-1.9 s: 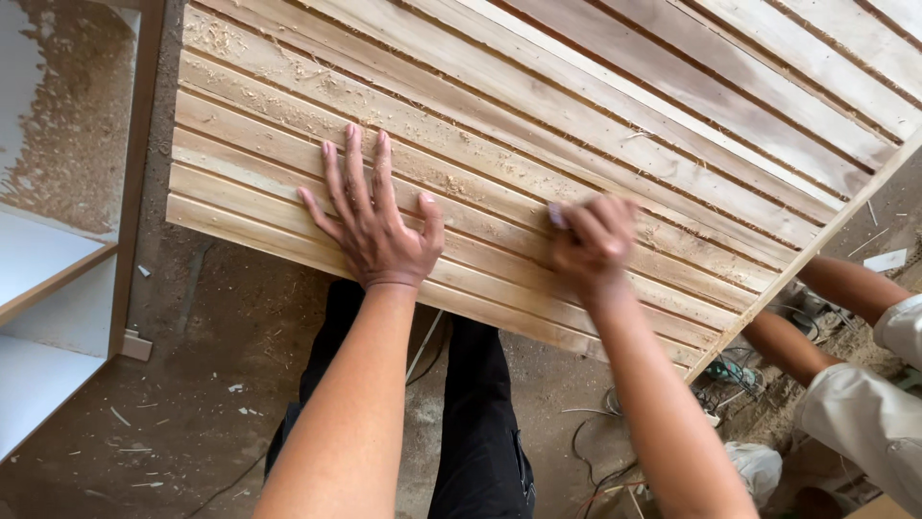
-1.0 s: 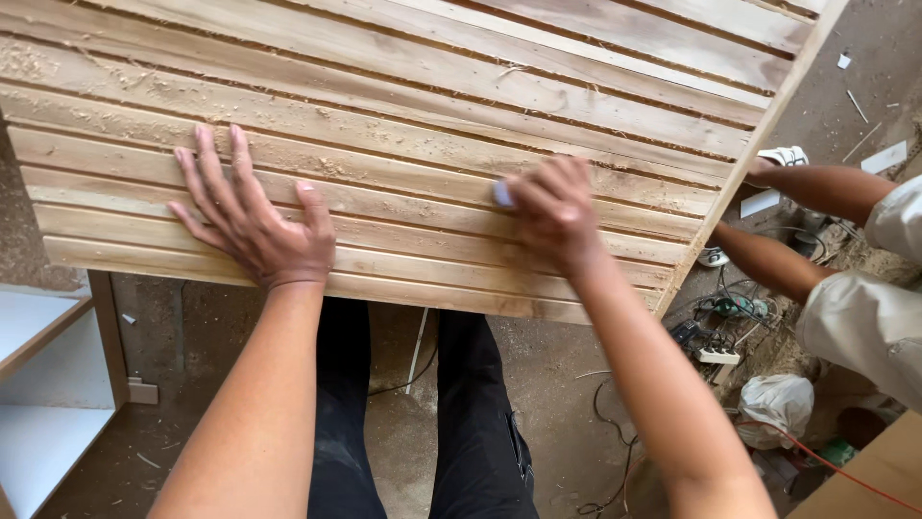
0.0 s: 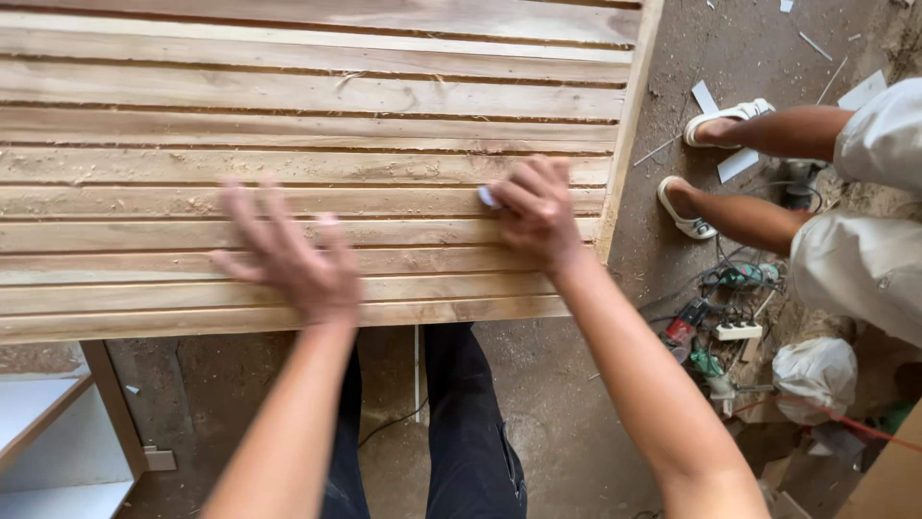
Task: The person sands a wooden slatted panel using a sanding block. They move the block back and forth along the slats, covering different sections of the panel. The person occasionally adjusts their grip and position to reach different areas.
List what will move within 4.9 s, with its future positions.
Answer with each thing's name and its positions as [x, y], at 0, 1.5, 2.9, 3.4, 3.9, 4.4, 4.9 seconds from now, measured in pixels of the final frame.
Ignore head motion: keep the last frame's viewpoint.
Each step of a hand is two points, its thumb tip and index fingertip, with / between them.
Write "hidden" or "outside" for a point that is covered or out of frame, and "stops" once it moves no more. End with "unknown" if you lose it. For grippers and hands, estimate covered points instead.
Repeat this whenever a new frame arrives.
folded maroon sandpaper with blue backing: [496, 196] [496, 194] [562, 192] [463, 199] [505, 195] [601, 192] [622, 246]
left hand: [319, 213]/[264, 176] [395, 212]/[350, 157] [393, 212]/[349, 160] [391, 213]/[347, 162] [390, 211]/[347, 158] [395, 209]/[350, 157] [399, 210]/[355, 160]
right hand: [491, 191]/[493, 198] [505, 196]/[495, 197] [562, 190]/[560, 196] [467, 204]/[466, 203] [508, 200]/[506, 203] [602, 187]/[597, 193] [618, 234]/[616, 242]

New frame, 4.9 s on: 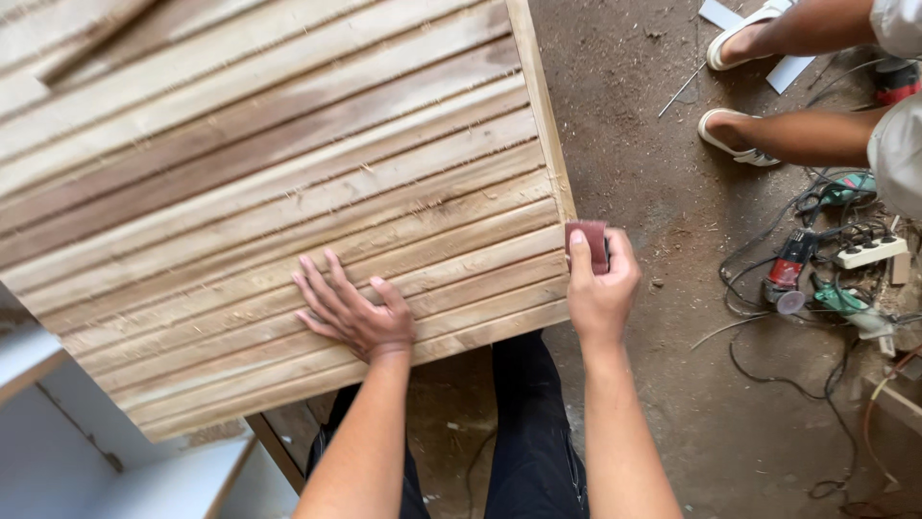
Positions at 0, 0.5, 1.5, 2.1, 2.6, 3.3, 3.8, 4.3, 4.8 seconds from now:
folded maroon sandpaper with blue backing: [588, 245] [513, 272] [498, 223] [525, 208] [513, 213] [462, 237] [475, 235] [490, 227] [447, 242]
left hand: [375, 279]/[328, 253] [381, 280]/[333, 250] [305, 153]/[287, 96] [305, 158]/[289, 96] [301, 155]/[284, 94] stops
right hand: [579, 235]/[581, 243] [526, 255]/[524, 284] [520, 210]/[515, 220] [554, 195]/[551, 210] [543, 198]/[539, 208] [490, 218]/[485, 236] [505, 218]/[496, 239] [530, 209]/[515, 227] [480, 215]/[470, 236]

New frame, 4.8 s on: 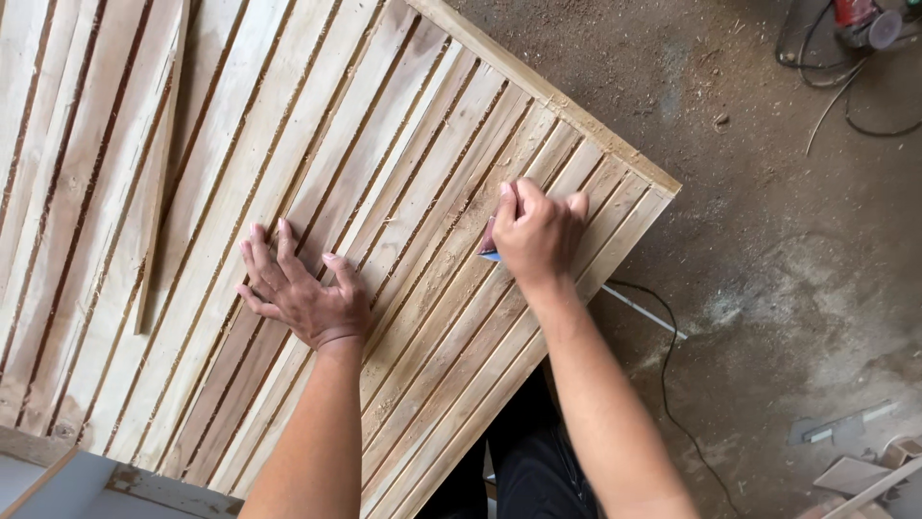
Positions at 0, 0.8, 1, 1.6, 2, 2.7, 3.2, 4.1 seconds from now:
folded maroon sandpaper with blue backing: [494, 234] [468, 282] [560, 202] [541, 160] [536, 177] [562, 111] [545, 154] [540, 146]
right hand: [504, 190]/[510, 214] [463, 241]/[482, 264] [562, 166]/[566, 188] [531, 167]/[526, 182] [533, 169]/[526, 166] [556, 108]/[552, 109] [539, 163]/[529, 175] [530, 140]/[548, 173]

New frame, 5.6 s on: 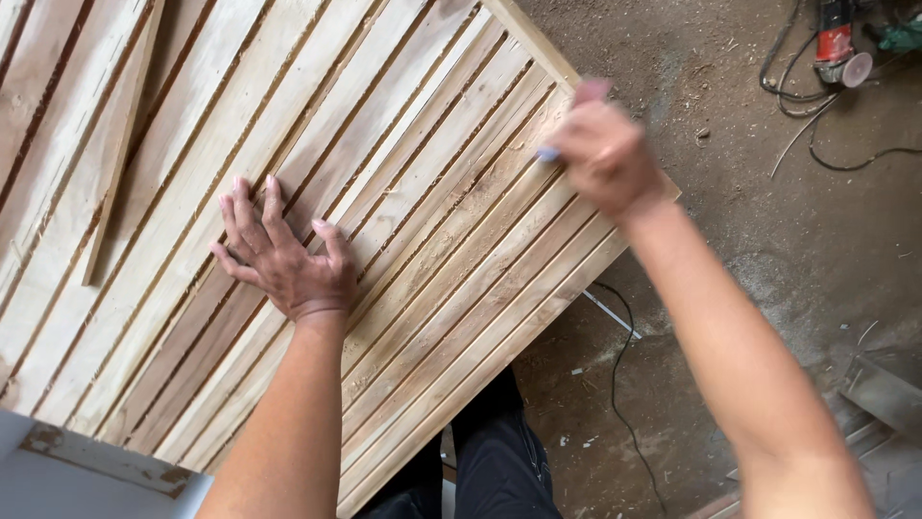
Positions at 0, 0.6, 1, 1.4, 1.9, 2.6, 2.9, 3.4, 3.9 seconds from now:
folded maroon sandpaper with blue backing: [571, 124] [471, 244] [534, 229] [547, 203] [555, 192] [483, 227] [466, 264] [426, 315] [230, 422]
left hand: [322, 224]/[276, 178] [321, 225]/[275, 177] [323, 228]/[277, 182] [324, 227]/[280, 178] [322, 227]/[279, 180] [321, 226]/[278, 176] [321, 228]/[278, 182] [362, 286]/[335, 246] [238, 421]/[230, 376]
right hand: [570, 146]/[553, 152] [473, 242]/[478, 266] [512, 223]/[515, 223] [537, 190]/[572, 157] [554, 169]/[563, 123] [490, 207]/[546, 144] [466, 240]/[522, 169] [409, 313]/[420, 271] [185, 228]/[148, 199]

